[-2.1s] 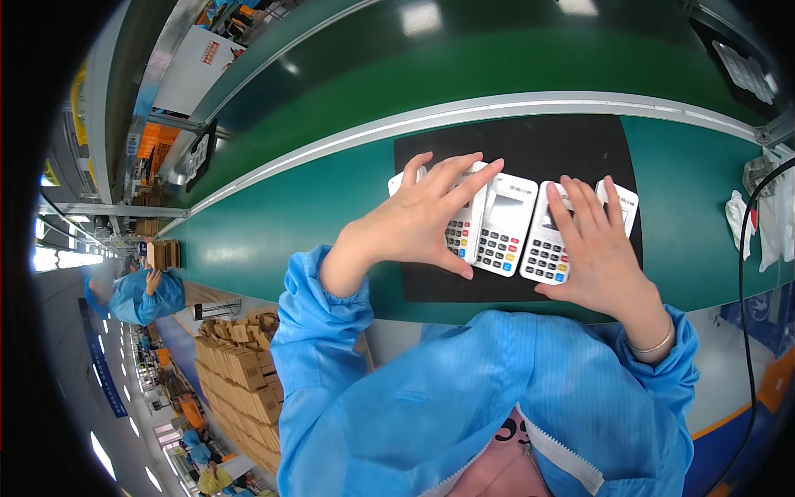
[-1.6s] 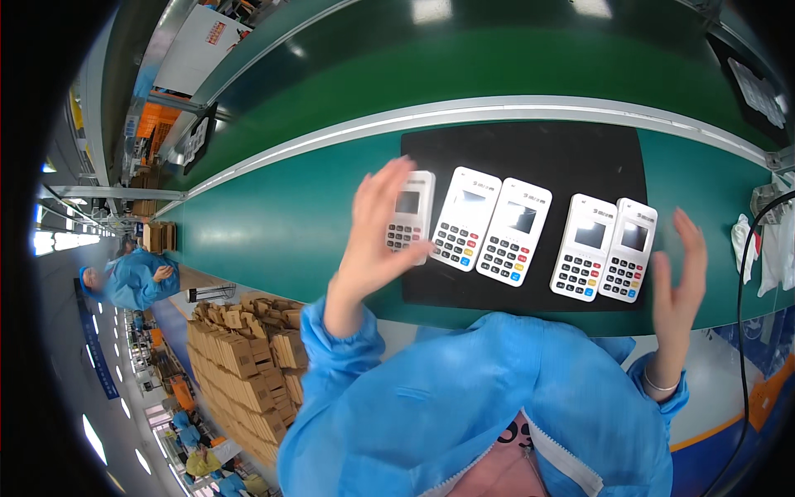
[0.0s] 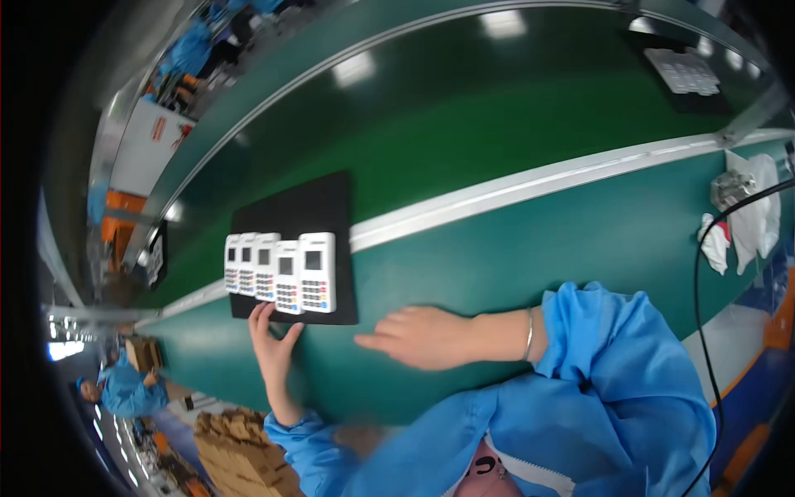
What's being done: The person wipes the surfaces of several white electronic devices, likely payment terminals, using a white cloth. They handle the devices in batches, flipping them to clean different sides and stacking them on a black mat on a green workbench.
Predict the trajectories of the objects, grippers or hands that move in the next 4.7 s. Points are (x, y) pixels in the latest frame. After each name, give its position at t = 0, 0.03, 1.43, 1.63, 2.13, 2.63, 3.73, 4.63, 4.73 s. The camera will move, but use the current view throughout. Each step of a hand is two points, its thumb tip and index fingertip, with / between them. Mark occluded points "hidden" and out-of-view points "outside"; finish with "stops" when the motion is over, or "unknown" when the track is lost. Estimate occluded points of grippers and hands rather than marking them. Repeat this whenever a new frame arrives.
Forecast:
black foam mat: (296, 248) (291, 237) (252, 187) stops
black foam mat: (677, 72) (677, 72) (674, 74) (679, 75) (634, 98) (537, 265) (509, 286) (532, 275) (534, 271)
white payment terminal: hidden hidden (643, 64) (647, 66) (574, 95) (431, 288) (412, 324) (447, 312) (451, 309)
white payment terminal: hidden hidden (666, 68) (672, 71) (607, 90) (472, 271) (460, 309) (493, 294) (498, 292)
white payment terminal: hidden hidden (681, 71) (686, 74) (626, 86) (510, 258) (497, 313) (541, 296) (546, 292)
white payment terminal: hidden hidden (693, 71) (699, 74) (647, 79) (556, 244) (544, 308) (584, 285) (588, 281)
white payment terminal: hidden hidden (703, 66) (708, 69) (660, 66) (586, 208) (588, 296) (618, 270) (620, 266)
left hand: (300, 325)/(277, 304) (294, 315)/(271, 295) (315, 240)/(308, 230) (323, 235)/(317, 226) (325, 233)/(317, 221) (322, 230)/(318, 217) (530, 364)/(529, 330) (497, 362)/(447, 305) (470, 355)/(425, 305)
right hand: (400, 352)/(364, 337) (400, 352)/(365, 338) (635, 87)/(664, 91) (647, 92)/(658, 97) (571, 142)/(592, 134) (417, 384)/(426, 373) (571, 350)/(601, 287) (634, 278)/(645, 254) (657, 272)/(655, 251)

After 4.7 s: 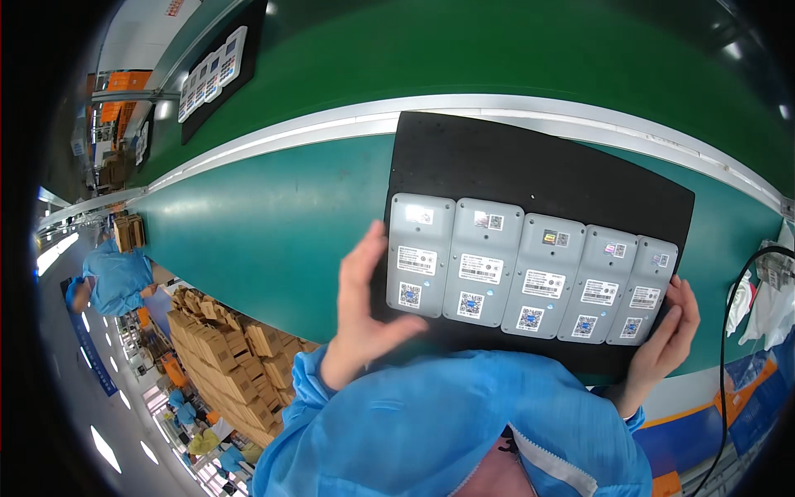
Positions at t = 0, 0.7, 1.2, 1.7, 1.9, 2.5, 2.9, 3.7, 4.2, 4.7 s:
white payment terminal: (419, 255) (443, 249) (414, 249) (411, 229) (434, 243) (494, 244) (552, 278) (509, 376) (498, 406) (514, 330)
white payment terminal: (482, 262) (488, 262) (481, 272) (484, 273) (484, 273) hidden hidden (522, 345) (507, 383) (529, 300)
white payment terminal: (544, 276) (557, 276) (539, 277) (539, 275) (539, 275) (539, 275) (547, 275) (569, 276) (562, 311) (572, 240)
white payment terminal: (600, 285) (609, 285) (595, 286) (596, 283) (596, 283) (568, 273) (564, 281) (551, 303) (542, 344) (559, 265)
white payment terminal: (645, 291) (642, 291) (644, 299) (639, 285) (649, 294) (600, 277) (582, 293) (536, 329) (527, 367) (545, 288)
left hand: (425, 321)/(386, 240) (377, 300)/(398, 229) (341, 282)/(383, 223) (423, 292)/(422, 215) (447, 314)/(446, 228) (488, 314)/(508, 232) (534, 350)/(575, 289) (499, 424)/(504, 263) (494, 424)/(516, 347) (466, 365)/(514, 222)
right hand: (673, 307)/(683, 282) (686, 297)/(686, 273) (673, 310)/(675, 276) (590, 326)/(634, 280) (604, 338)/(649, 284) (542, 329)/(602, 269) (565, 319)/(619, 230) (504, 347)/(628, 297) (513, 333)/(613, 298) (559, 315)/(621, 243)

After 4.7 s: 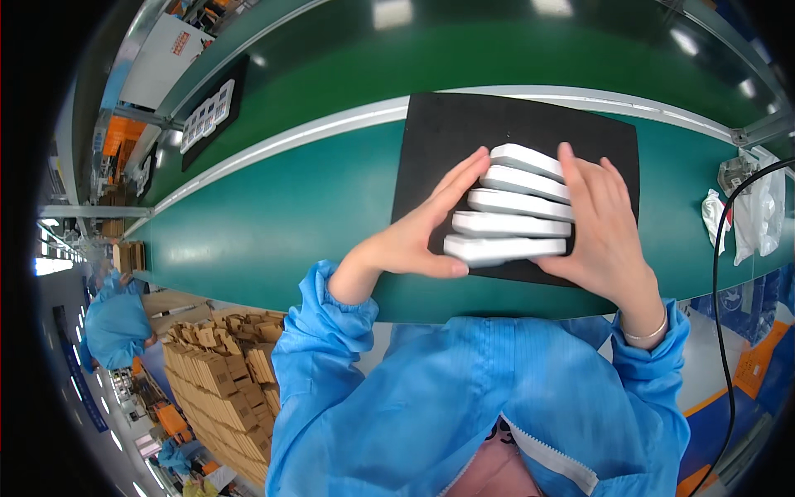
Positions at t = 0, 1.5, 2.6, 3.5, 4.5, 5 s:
white payment terminal: (503, 250) (460, 239) (461, 220) (481, 211) (573, 200) hidden
white payment terminal: (511, 225) (457, 221) (448, 203) (473, 193) (558, 192) hidden
white payment terminal: (529, 163) (437, 165) (421, 153) (445, 151) (513, 159) (524, 162)
white payment terminal: (525, 184) (448, 181) (434, 168) (454, 165) (539, 168) (538, 162)
white payment terminal: (519, 205) (452, 201) (442, 185) (461, 181) (549, 182) (569, 171)
left hand: (466, 284)/(484, 162) (434, 252)/(407, 166) (442, 242)/(401, 170) (466, 234)/(424, 162) (538, 259)/(522, 171) (508, 248)/(523, 117)
right hand: (543, 248)/(564, 149) (565, 367)/(549, 271) (654, 371)/(686, 348) (588, 98)/(578, 70) (557, 227)/(586, 133) (593, 242)/(619, 145)

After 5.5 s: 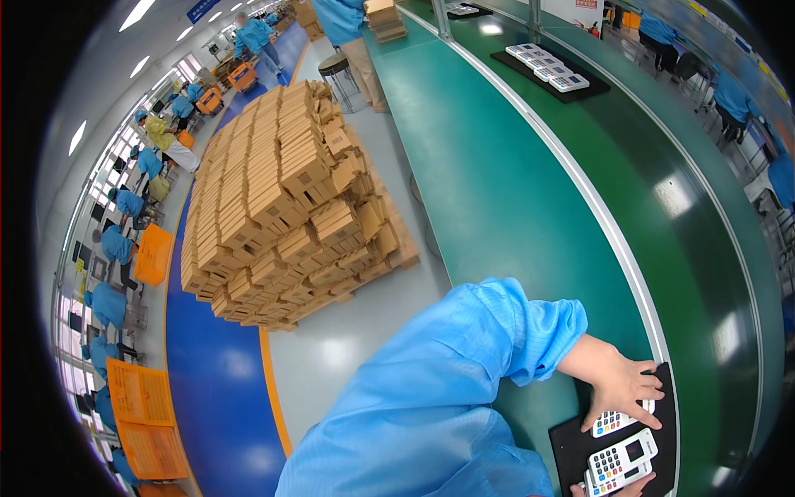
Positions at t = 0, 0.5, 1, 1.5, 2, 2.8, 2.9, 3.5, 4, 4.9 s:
black foam mat: (619, 441) (619, 441) (619, 441) (619, 441) (619, 441) (625, 413) (625, 413) (618, 419) stops
white payment terminal: hidden hidden hidden hidden hidden (621, 487) (627, 485) (621, 485) (606, 483) (620, 466)
white payment terminal: hidden hidden hidden hidden hidden (618, 465) (628, 462) (628, 464) (621, 457) (622, 447)
white payment terminal: (622, 414) (630, 406) (621, 417) (624, 407) (626, 410) (623, 365) (622, 355) (631, 365) (633, 361) (626, 359)
white payment terminal: (625, 454) (622, 448) (620, 443) (620, 443) (620, 443) (624, 397) stops
white payment terminal: (621, 460) (615, 470) (617, 472) (616, 470) (617, 474) (620, 437) (629, 431) (628, 433) (625, 425) (622, 423)
left hand: (575, 437)/(650, 427) (580, 474)/(644, 474) (564, 446)/(649, 426) (569, 436)/(653, 391) (573, 444)/(656, 394) (587, 407)/(655, 345) (584, 392)/(650, 333) (559, 470)/(580, 478) (565, 492)/outside (584, 343)/(595, 309)
right hand: (573, 486)/(654, 471) (576, 488)/(650, 469) (567, 482)/(651, 462) (577, 477)/(652, 458) outside (656, 480)/(667, 468) (665, 468)/(671, 458) (655, 469)/(670, 457) (646, 466)/(666, 452) (635, 478)/(672, 468)

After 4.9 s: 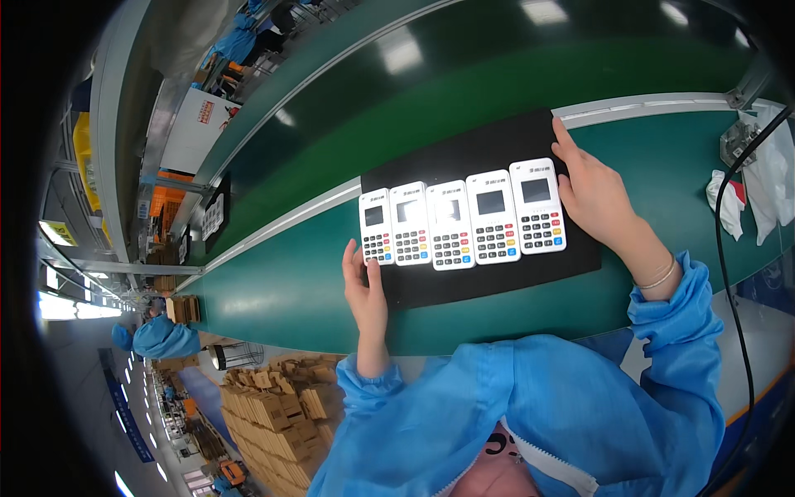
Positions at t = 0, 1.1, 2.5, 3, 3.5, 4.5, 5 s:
black foam mat: (478, 211) (493, 228) stops
white cleaning cloth: hidden (747, 239) (750, 190) (625, 233) (579, 234) (558, 227) (570, 227)
white payment terminal: (538, 206) (558, 239) stops
white payment terminal: (493, 216) (510, 242) stops
white payment terminal: (376, 227) (388, 239) stops
white payment terminal: (410, 224) (425, 241) stops
white payment terminal: (450, 225) (465, 244) stops
left hand: (370, 261)/(351, 243) (427, 313)/(368, 259) (447, 322)/(378, 267) (492, 334)/(506, 306) (521, 330)/(547, 291) stops
right hand: (565, 179)/(559, 125) (739, 222)/(743, 220) (756, 159)/(756, 154) (635, 223)/(629, 212) (591, 253)/(577, 241) (562, 241)/(548, 229) (542, 255)/(527, 241)

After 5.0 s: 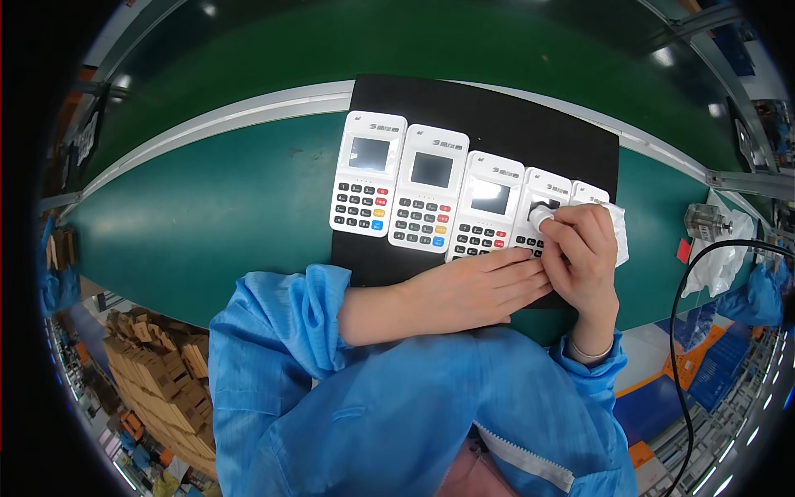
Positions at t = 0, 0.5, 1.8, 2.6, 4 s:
black foam mat: (478, 189) (478, 189) (478, 189) (478, 189) (495, 197)
white cleaning cloth: (596, 226) (572, 213) (461, 167) (401, 154) (640, 243)
white payment terminal: (589, 199) (589, 199) (589, 199) (589, 199) (588, 240)
white payment terminal: (542, 217) (542, 217) hidden hidden (554, 234)
white payment terminal: (368, 173) (368, 173) (368, 173) (368, 173) (385, 178)
white payment terminal: (429, 188) (429, 188) (429, 188) (429, 188) (446, 193)
white payment terminal: (486, 209) (486, 209) hidden hidden (503, 221)
left hand: (510, 310)/(545, 282) (468, 318)/(507, 282) (480, 307)/(497, 279) (485, 309)/(509, 278) (460, 302)/(496, 278)
right hand: (549, 241)/(546, 223) (520, 234)/(510, 207) (470, 187)/(456, 166) (433, 173)/(405, 156) (652, 248)/(673, 242)

